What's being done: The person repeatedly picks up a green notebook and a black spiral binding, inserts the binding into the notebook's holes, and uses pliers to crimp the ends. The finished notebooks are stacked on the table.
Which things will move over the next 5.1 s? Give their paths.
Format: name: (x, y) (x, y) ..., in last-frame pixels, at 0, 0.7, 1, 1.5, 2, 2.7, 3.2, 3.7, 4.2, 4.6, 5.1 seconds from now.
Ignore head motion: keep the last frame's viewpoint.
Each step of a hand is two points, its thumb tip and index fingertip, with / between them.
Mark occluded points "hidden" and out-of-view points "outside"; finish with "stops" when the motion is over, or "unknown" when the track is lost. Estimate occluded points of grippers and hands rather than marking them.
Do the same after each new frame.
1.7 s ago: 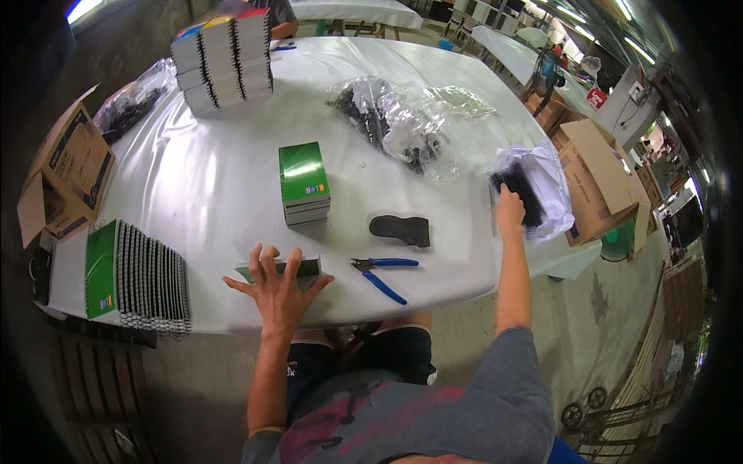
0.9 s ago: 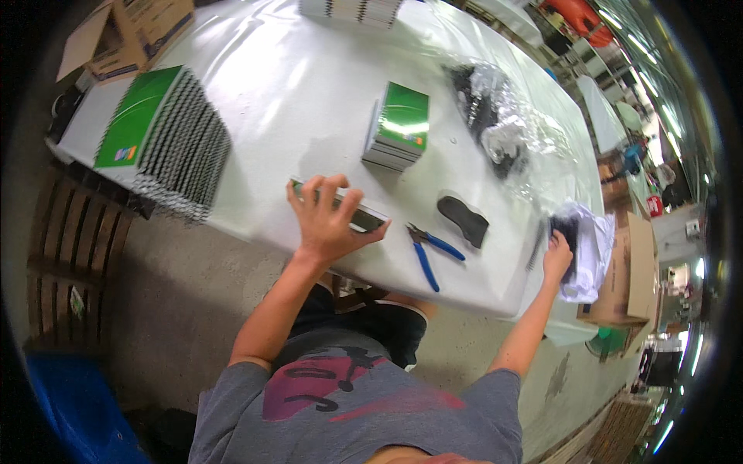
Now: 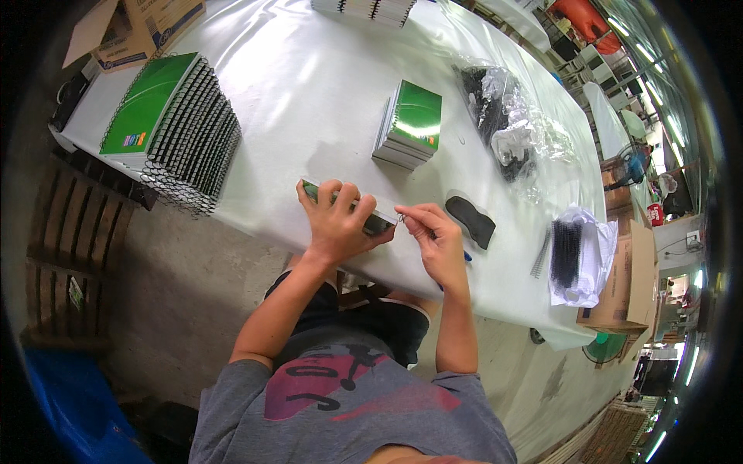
green notebook: (348, 209) (352, 205) (358, 209) (362, 222) stops
black spiral binding coil: (403, 218) (411, 221) (409, 227) (413, 255) (434, 268) (418, 255) (409, 243) (404, 243) (397, 234) (386, 226) (381, 220)
black rubber pad: (470, 220) (470, 220) (470, 220) (474, 203) (434, 235) (400, 209) (395, 212) (396, 213) (394, 203) (375, 188) (367, 186)
left hand: (390, 223)/(365, 208) (385, 228)/(373, 199) (386, 229)/(369, 201) (385, 243)/(364, 210) (386, 244)/(363, 211) (385, 244)/(358, 214) (379, 234)/(352, 202) (379, 236)/(349, 205) (378, 231)/(342, 184) (376, 229)/(332, 173) (377, 229)/(329, 174)
right hand: (407, 222)/(400, 211) (407, 222)/(410, 207) (409, 224)/(402, 216) (485, 222)/(484, 201) (412, 229)/(407, 223) (408, 216)/(399, 208) (396, 206)/(390, 202) (392, 206)/(384, 199) (391, 200)/(385, 189) (381, 192)/(375, 185) (370, 187)/(362, 179)

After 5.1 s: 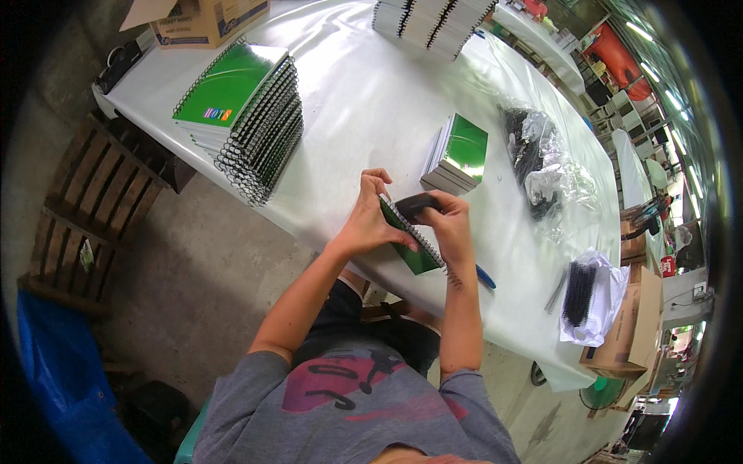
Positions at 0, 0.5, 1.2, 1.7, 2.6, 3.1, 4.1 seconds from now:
green notebook: (409, 237) (409, 233) (404, 199) (411, 192) (405, 216) (400, 14) (237, 85)
black spiral binding coil: (421, 239) (424, 216) (414, 193) (420, 191) (417, 193) (391, 43) (261, 92)
blue-handled pliers: (484, 276) (484, 276) (427, 248) (414, 251) (474, 273) stops
black rubber pad: (418, 205) (507, 240) (506, 247) stops
left hand: (416, 246)/(380, 189) (395, 208)/(389, 203) (386, 205)/(391, 185) (383, 211)/(395, 192) (329, 198)/(324, 174) (177, 116)/(173, 93) (192, 119)/(182, 93)
right hand: (417, 207)/(411, 199) (511, 255)/(526, 238) (410, 264)/(420, 234) (400, 266)/(405, 230) (439, 235)/(456, 198) outside (297, 25)/(292, 27)

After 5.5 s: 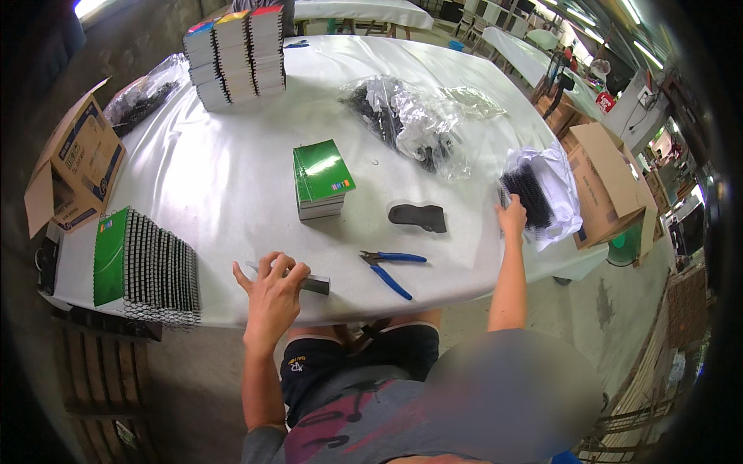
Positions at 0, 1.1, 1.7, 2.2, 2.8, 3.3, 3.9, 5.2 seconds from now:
green notebook: (296, 280) (301, 279) (305, 273) (308, 273) (309, 278) (306, 275) (314, 277) (321, 274)
black spiral binding coil: (502, 197) (360, 266) (321, 273) (323, 286) (346, 294) (347, 297) (337, 295) (307, 288)
black rubber pad: (418, 217) (418, 217) (418, 217) (418, 217) (414, 216) (353, 266) (340, 259) (307, 260)
left hand: (303, 284)/(300, 277) (332, 274)/(309, 275) (337, 277)/(314, 276) (340, 283)/(314, 263) (340, 289)/(314, 276) (339, 290)/(312, 273) (337, 289)/(310, 272) (327, 278)/(281, 261)
right hand: (503, 202)/(511, 191) (377, 266)/(366, 256) (349, 270)/(338, 259) (349, 273)/(340, 258) (436, 226)/(420, 206) (352, 272)/(344, 267) (349, 262)/(338, 260) (316, 252)/(305, 249)

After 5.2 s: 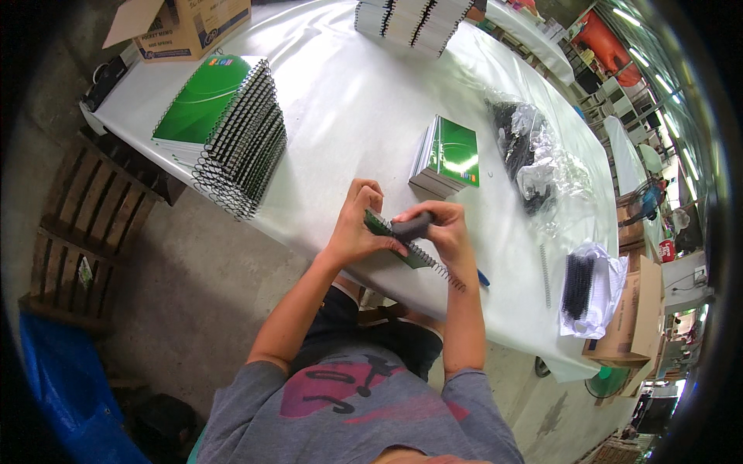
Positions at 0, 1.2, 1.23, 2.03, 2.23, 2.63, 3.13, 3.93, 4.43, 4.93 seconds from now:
green notebook: (397, 241) (402, 241) (399, 240) (377, 208) (377, 209) (376, 197) (375, 203) (207, 76) (210, 99) (207, 96)
black spiral binding coil: (424, 255) (407, 228) (405, 227) (388, 202) (387, 202) (389, 195) (376, 184) (167, 72) (185, 88) (180, 89)
blue-handled pliers: (482, 278) (482, 278) (482, 278) (399, 249) (394, 249) (375, 270) (458, 260) (478, 271) stops
black rubber pad: (412, 225) (503, 238) (503, 243) (507, 248) stops
left hand: (406, 250)/(375, 209) (381, 220)/(376, 209) (379, 219)/(375, 208) (366, 223)/(361, 200) (363, 222)/(345, 189) (359, 225)/(337, 200) (330, 201)/(320, 185) (147, 148)/(135, 119) (171, 131)/(168, 115) (108, 298)/(80, 272)
right hand: (412, 220)/(405, 211) (508, 252)/(519, 233) (508, 256)/(522, 236) (387, 267)/(392, 237) (381, 265)/(386, 235) (388, 273)/(373, 245) (443, 260)/(457, 237) (242, 32)/(258, 16) (250, 59)/(246, 56) (458, 144)/(483, 134)

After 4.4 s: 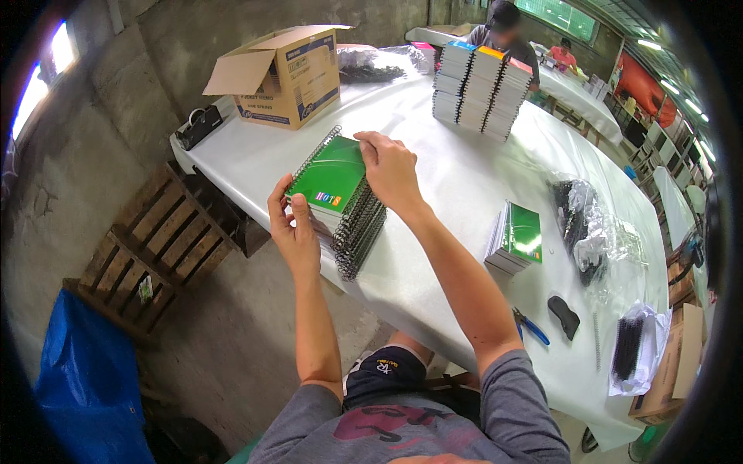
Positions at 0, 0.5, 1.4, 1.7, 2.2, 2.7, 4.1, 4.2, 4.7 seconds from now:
green notebook: (525, 233) (525, 233) (448, 296) (445, 304) (453, 302) (457, 302) (462, 312) stops
black spiral binding coil: (597, 342) (597, 342) (595, 341) (541, 322) (502, 310) (503, 316) (519, 351) (515, 346) (509, 341)
black rubber pad: (564, 317) (564, 317) (564, 317) (564, 317) (564, 317) (564, 317) (501, 322) (500, 312) (494, 310)
left hand: (297, 194)/(290, 179) (227, 313)/(196, 285) (457, 303)/(458, 293) (477, 316)/(457, 298) (482, 313)/(463, 294) (477, 315)/(470, 291) (480, 329)/(461, 302) stops
right hand: (363, 146)/(358, 142) (523, 225)/(543, 214) (593, 323)/(599, 316) (540, 315)/(540, 305) (499, 310)/(495, 302) (499, 313)/(499, 302) (498, 316)/(497, 314) (498, 314)/(497, 308) (492, 309)/(490, 308)

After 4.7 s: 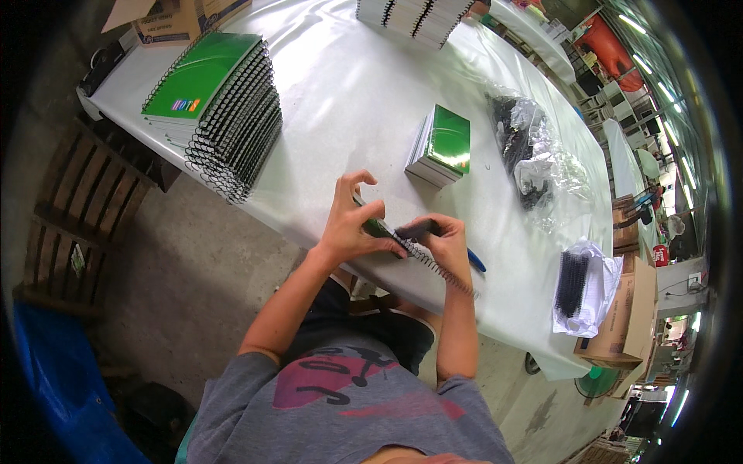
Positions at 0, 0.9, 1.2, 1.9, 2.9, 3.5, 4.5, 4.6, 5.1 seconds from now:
green notebook: (378, 229) (386, 234) (386, 232) (389, 230) (394, 226) (379, 202) (377, 185) (388, 198) (332, 76)
black spiral binding coil: (439, 269) (426, 256) (423, 253) (403, 235) (399, 212) (391, 200) (372, 157) (391, 171) (311, 43)
blue-handled pliers: (474, 260) (474, 260) (474, 260) (474, 260) (474, 260) (414, 257) (457, 255) (453, 253) hidden
black rubber pad: (419, 230) (403, 216) (396, 212) (385, 197) (500, 232) stops
left hand: (400, 252)/(375, 218) (395, 240)/(367, 203) (395, 244)/(365, 203) (393, 242)/(353, 189) (370, 210)/(363, 200) (369, 215)/(362, 208) (321, 178)/(310, 157) (316, 180)/(316, 161) (146, 169)/(113, 143)
right hand: (417, 228)/(415, 227) (401, 216)/(398, 208) (397, 211)/(390, 202) (385, 203)/(379, 196) (500, 246)/(516, 229) (401, 271)/(412, 236) (446, 261)/(456, 242) (442, 252)/(454, 227) (425, 45)/(421, 18)

